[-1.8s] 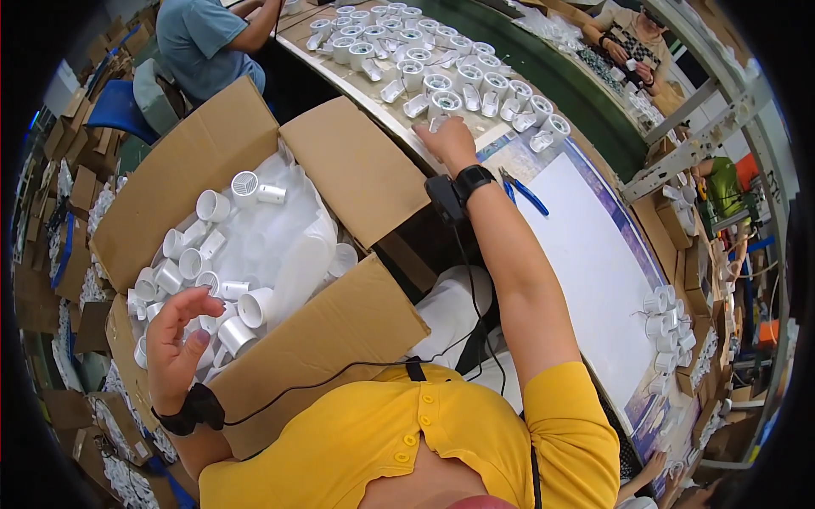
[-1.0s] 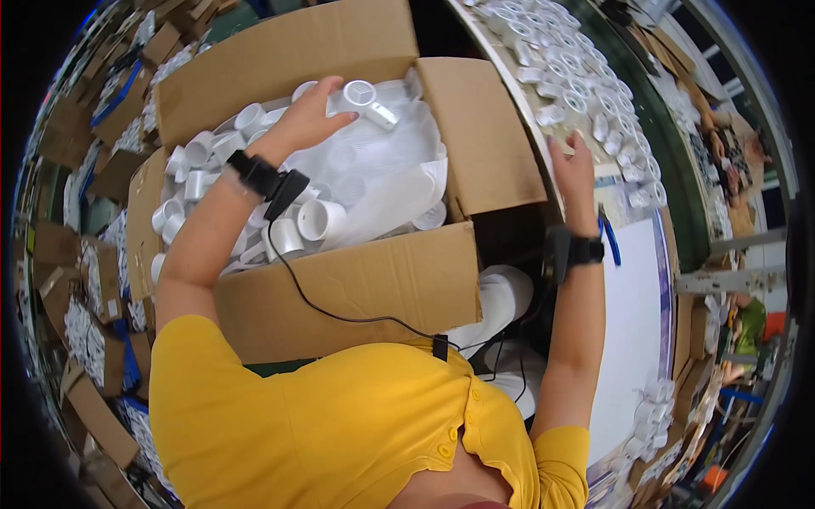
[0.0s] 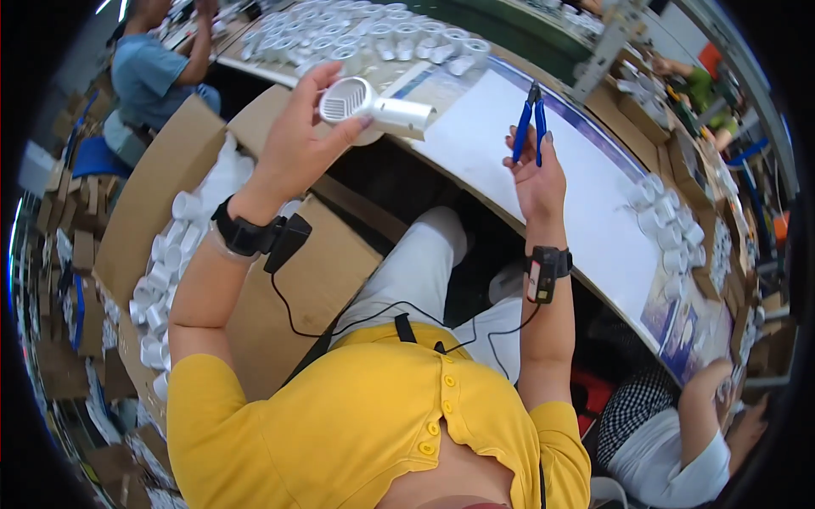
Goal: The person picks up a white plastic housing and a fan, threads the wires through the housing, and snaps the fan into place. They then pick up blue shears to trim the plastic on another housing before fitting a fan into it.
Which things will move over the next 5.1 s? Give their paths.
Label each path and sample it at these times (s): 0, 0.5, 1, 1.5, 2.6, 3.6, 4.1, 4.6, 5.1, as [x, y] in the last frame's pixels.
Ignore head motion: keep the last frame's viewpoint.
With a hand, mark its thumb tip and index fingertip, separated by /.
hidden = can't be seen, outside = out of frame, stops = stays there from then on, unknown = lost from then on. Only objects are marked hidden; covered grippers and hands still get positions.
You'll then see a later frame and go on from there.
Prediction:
white plastic housing with grille: [363, 104] [496, 179] [485, 190] [477, 187] hidden [453, 169] [451, 161] [452, 161] [446, 155]
blue-handled shears: [531, 121] [553, 223] [534, 230] [529, 224] hidden [531, 163] [521, 166] [525, 156] [454, 161]
left hand: [360, 122]/[337, 70] [491, 189]/[494, 132] [468, 135]/[502, 142] [463, 136]/[489, 153] unknown
right hand: [538, 143]/[528, 126] [518, 223]/[541, 206] [530, 218]/[511, 213] [517, 227]/[522, 217] [507, 210]/[508, 203] [505, 211]/[498, 191] [486, 209]/[485, 187] [490, 205]/[491, 182] [467, 197]/[472, 177]

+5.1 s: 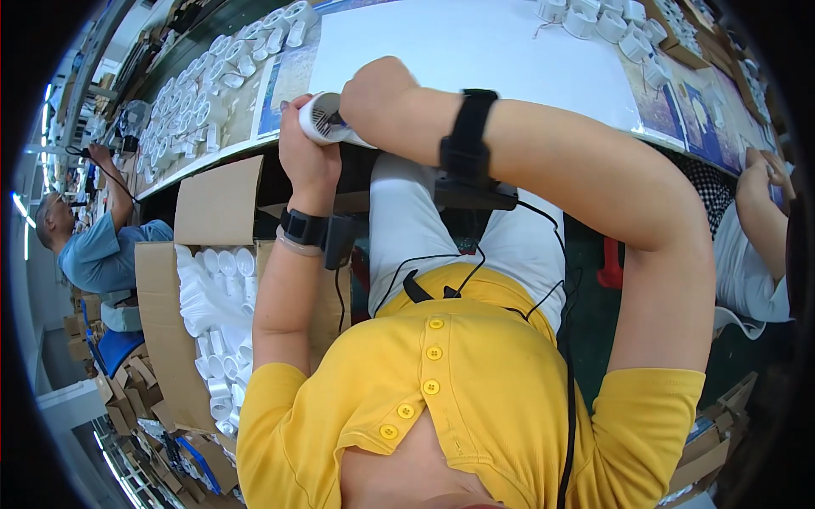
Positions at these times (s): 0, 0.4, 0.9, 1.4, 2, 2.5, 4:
white plastic housing with grille: [326, 120] [334, 119] [373, 110] [408, 103] [393, 106] [391, 96] [398, 103]
blue-handled shears: [336, 118] [431, 106] [467, 107] [485, 110] [477, 123] [491, 169] [485, 134]
left hand: [284, 105]/[311, 97] [280, 101]/[309, 93] [325, 93]/[361, 82] [363, 91]/[403, 85] [355, 94]/[394, 85] [345, 92]/[380, 82] [361, 76]/[394, 83]
right hand: [376, 136]/[368, 116] [447, 111]/[451, 95] [432, 136]/[446, 121] [448, 136]/[459, 125] [452, 146]/[452, 139] [473, 178]/[470, 173] [454, 137]/[453, 119]

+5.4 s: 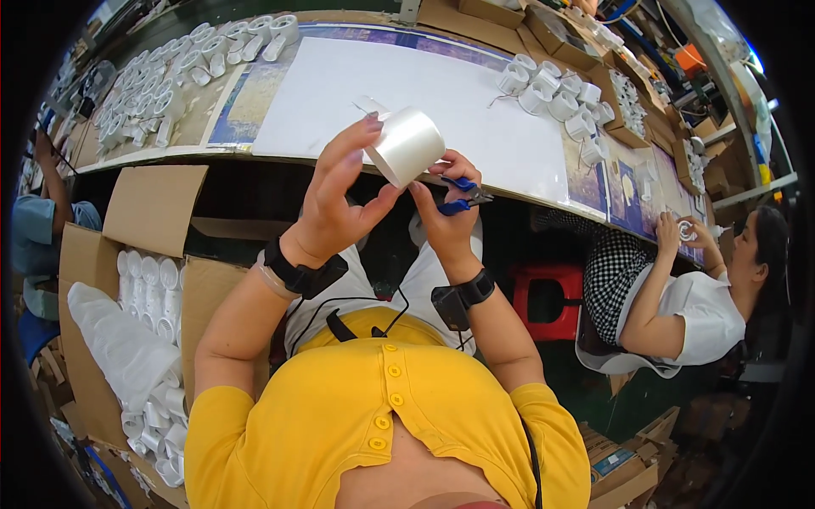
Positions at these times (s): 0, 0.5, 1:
white plastic housing with grille: [405, 145] [407, 149] [432, 156]
blue-handled shears: [462, 196] [482, 204] [475, 202]
left hand: [398, 180]/[370, 135] [396, 182]/[363, 149] [408, 184]/[412, 130]
right hand: [412, 185]/[442, 167] [418, 188]/[466, 169] [423, 187]/[461, 174]

